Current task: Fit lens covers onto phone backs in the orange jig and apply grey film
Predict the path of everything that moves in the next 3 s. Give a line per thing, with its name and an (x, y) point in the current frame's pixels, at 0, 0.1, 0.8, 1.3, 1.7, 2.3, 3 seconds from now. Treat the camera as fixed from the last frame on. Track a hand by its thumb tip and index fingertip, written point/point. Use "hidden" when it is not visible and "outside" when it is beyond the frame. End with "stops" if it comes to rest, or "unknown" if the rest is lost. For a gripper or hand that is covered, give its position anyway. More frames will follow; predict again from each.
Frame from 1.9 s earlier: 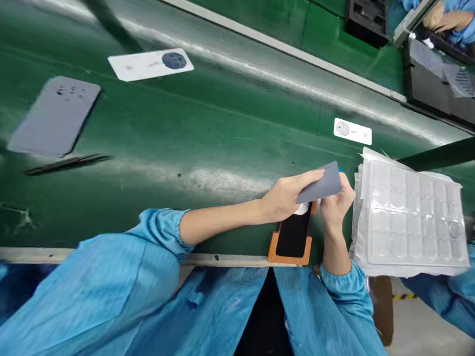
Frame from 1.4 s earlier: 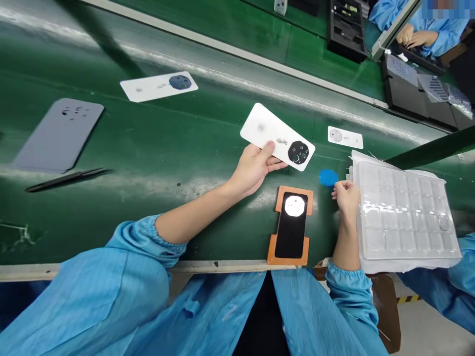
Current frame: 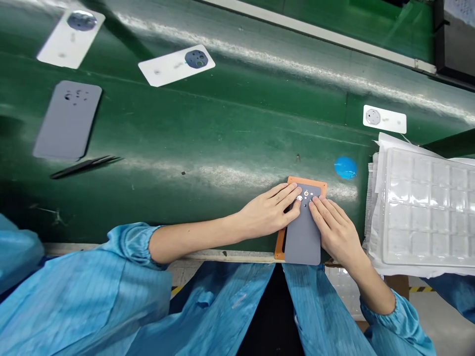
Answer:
white phone back with grey inner side: (304, 225) (303, 226) (302, 227) (303, 227) (302, 222) (302, 221) (362, 205)
left hand: (289, 209)/(299, 205) (289, 210)/(299, 205) (288, 221)/(303, 206) (289, 218)/(305, 208) (285, 223)/(299, 210) (286, 226)/(297, 214) (324, 202)/(331, 207)
right hand: (321, 221)/(306, 204) (321, 221)/(306, 203) (315, 221)/(303, 203) (317, 223)/(305, 201) (319, 231)/(309, 206) (320, 231)/(307, 217) (367, 212)/(373, 211)

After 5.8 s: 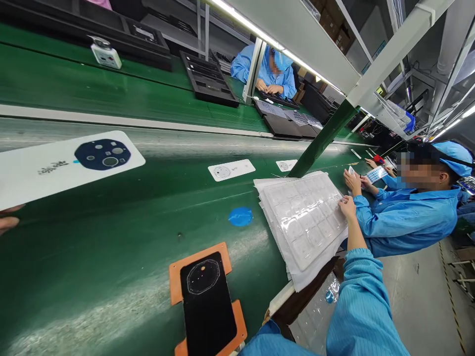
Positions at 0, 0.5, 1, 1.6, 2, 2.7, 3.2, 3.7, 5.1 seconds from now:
white phone back with grey inner side: hidden hidden (57, 197) (86, 198) (111, 220) (184, 234) (200, 245) (137, 221) (215, 312)
round camera lens cover: hidden hidden (298, 218) (198, 278) (198, 281) (198, 281) (198, 281) (198, 281) hidden

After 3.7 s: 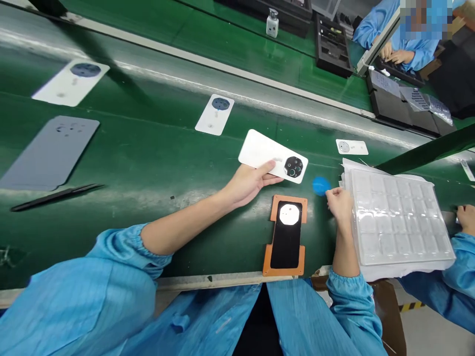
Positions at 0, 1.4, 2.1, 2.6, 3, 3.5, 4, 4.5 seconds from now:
white phone back with grey inner side: (273, 156) (290, 243) (288, 242) (288, 237) (289, 239) (326, 208) (326, 211) (321, 202)
left hand: (280, 163)/(281, 154) (278, 227)/(285, 216) (274, 238)/(286, 217) (275, 243)/(285, 224) (270, 254)/(283, 228) (304, 211)/(305, 213) (298, 211)/(303, 215) (297, 203)/(295, 205)
right hand: (331, 191)/(332, 199) (303, 232)/(291, 217) (300, 234)/(289, 215) (304, 244)/(294, 222) (306, 253)/(291, 242) (334, 211)/(322, 206) (325, 211)/(313, 209) (329, 208)/(327, 201)

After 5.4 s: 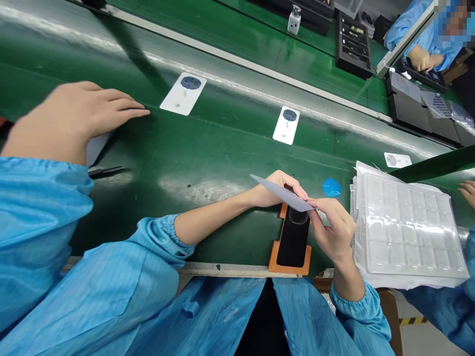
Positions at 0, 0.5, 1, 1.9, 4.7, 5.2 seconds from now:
white phone back with grey inner side: (282, 193) (351, 125) (381, 153) stops
white phone back with grey inner side: (286, 125) (286, 125) (297, 128) (293, 152) hidden hidden
round camera lens cover: hidden hidden hidden hidden (347, 238) (363, 248)
clear plastic compartment tray: (412, 225) (412, 225) (412, 225) (401, 224) (344, 322) (344, 322)
left hand: (306, 206)/(303, 201) (300, 155)/(295, 140) (310, 148)/(296, 115) (287, 159)/(287, 152) unknown
right hand: (313, 207)/(307, 205) (327, 145)/(331, 153) (371, 262)/(370, 256) (382, 279)/(380, 283) unknown

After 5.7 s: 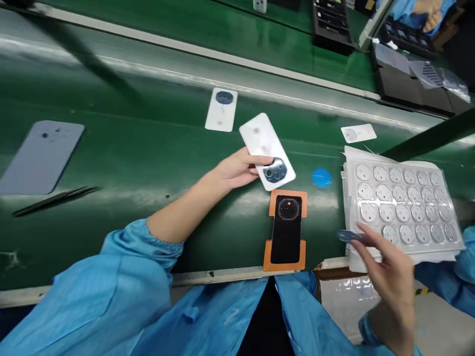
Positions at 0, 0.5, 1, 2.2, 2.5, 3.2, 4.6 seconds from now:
white phone back with grey inner side: hidden (250, 140) (252, 150) (291, 179) (297, 183) (257, 142) (285, 232)
round camera lens cover: (350, 236) (289, 208) stops
right hand: (351, 239)/(350, 226) (298, 221)/(280, 215) (297, 203)/(288, 199) (296, 177)/(294, 175) (298, 181)/(296, 179) (330, 190)/(330, 198) (302, 235)/(288, 210)

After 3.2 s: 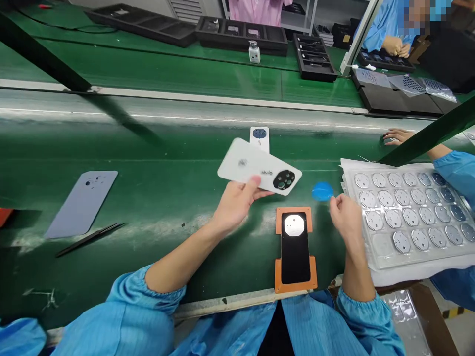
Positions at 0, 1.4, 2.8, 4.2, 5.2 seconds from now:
white phone back with grey inner side: (259, 168) (293, 248) (329, 141) stops
white phone back with grey inner side: (259, 140) (259, 140) (286, 144) (297, 140) (299, 197)
round camera lens cover: (361, 181) (361, 181) (361, 181) (293, 223) (295, 227)
left hand: (259, 177)/(271, 172) (282, 249)/(294, 235) (294, 152)/(283, 132) (297, 156)/(285, 139) (302, 203)/(298, 212)
right hand: (333, 201)/(334, 209) (312, 249)/(295, 225) (314, 157)/(318, 161) (304, 236)/(288, 229) (293, 208)/(300, 199)

